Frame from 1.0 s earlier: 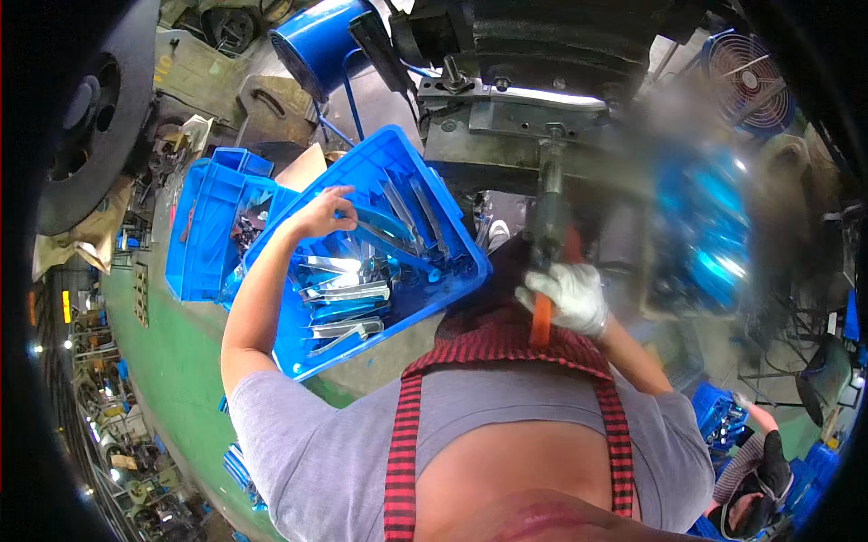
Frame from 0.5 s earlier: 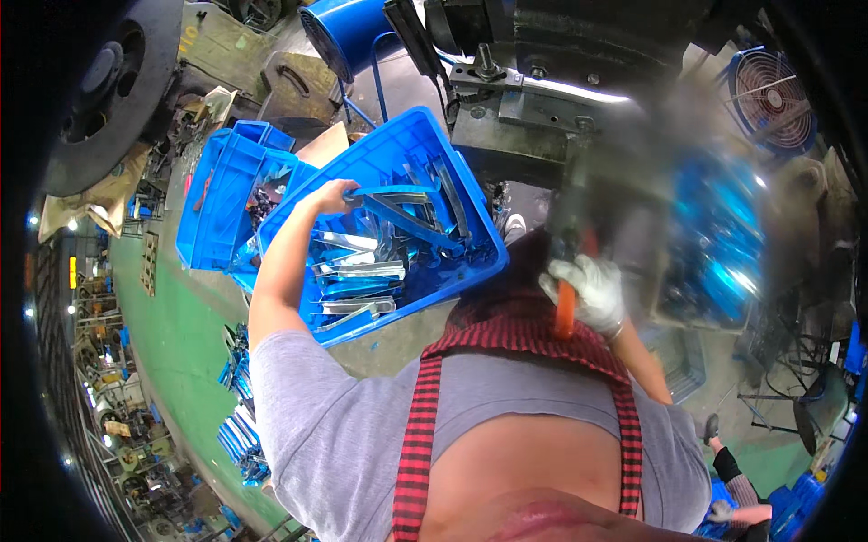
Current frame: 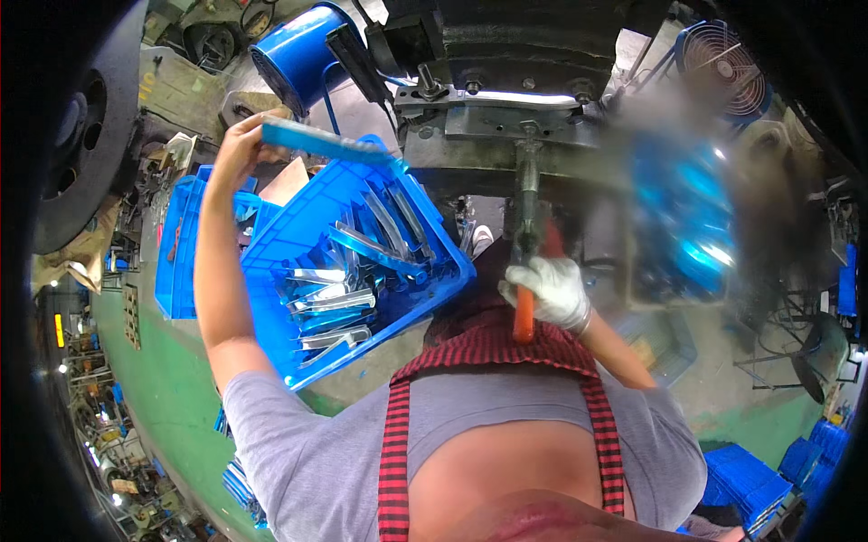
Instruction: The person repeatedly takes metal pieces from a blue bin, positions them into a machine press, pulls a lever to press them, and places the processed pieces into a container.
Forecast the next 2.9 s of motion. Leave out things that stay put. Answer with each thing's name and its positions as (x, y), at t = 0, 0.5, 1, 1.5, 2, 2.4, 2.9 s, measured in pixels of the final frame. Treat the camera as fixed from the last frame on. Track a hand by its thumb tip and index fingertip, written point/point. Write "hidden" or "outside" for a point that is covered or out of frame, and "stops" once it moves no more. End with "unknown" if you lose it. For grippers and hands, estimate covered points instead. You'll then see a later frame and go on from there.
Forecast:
metal strip with blue film: (325, 142) (522, 104) (516, 98) (533, 104) (663, 165) hidden hidden
metal strip with blue film: (376, 252) (374, 251) (371, 251) (360, 187) (495, 104) (528, 101) (528, 101)
press lever with orange handle: (525, 304) (524, 307) (528, 186) (515, 310) (515, 310) (536, 202) (530, 207)
left hand: (278, 125)/(289, 121) (466, 107)/(478, 106) (335, 233)/(332, 225) (285, 158)/(290, 150) (424, 112)/(430, 114) (446, 116)/(447, 121) (352, 207)/(367, 191)
right hand: (511, 284)/(518, 273) (512, 279)/(519, 267) (509, 181)/(529, 168) (584, 120)/(594, 114) (646, 189)/(647, 188) (513, 219)/(527, 208) (519, 183)/(514, 191)

